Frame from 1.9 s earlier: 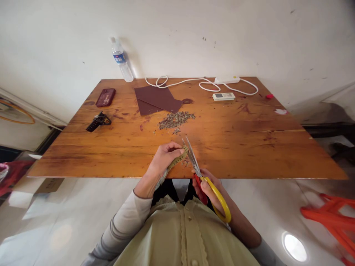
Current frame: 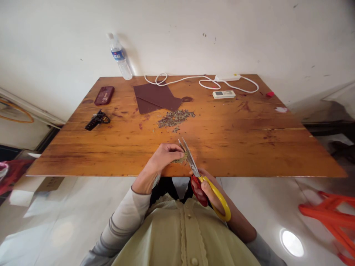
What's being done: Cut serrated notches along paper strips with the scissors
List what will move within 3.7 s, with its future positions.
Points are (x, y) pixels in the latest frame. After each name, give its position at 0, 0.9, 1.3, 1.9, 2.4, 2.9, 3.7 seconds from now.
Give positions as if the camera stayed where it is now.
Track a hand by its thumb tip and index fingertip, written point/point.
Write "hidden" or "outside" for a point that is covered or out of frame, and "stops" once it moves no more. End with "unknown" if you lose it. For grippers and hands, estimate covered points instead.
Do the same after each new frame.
right hand: (201, 179)/(197, 185) (198, 183)/(194, 183) (200, 181)/(195, 186) (197, 183)/(195, 183) stops

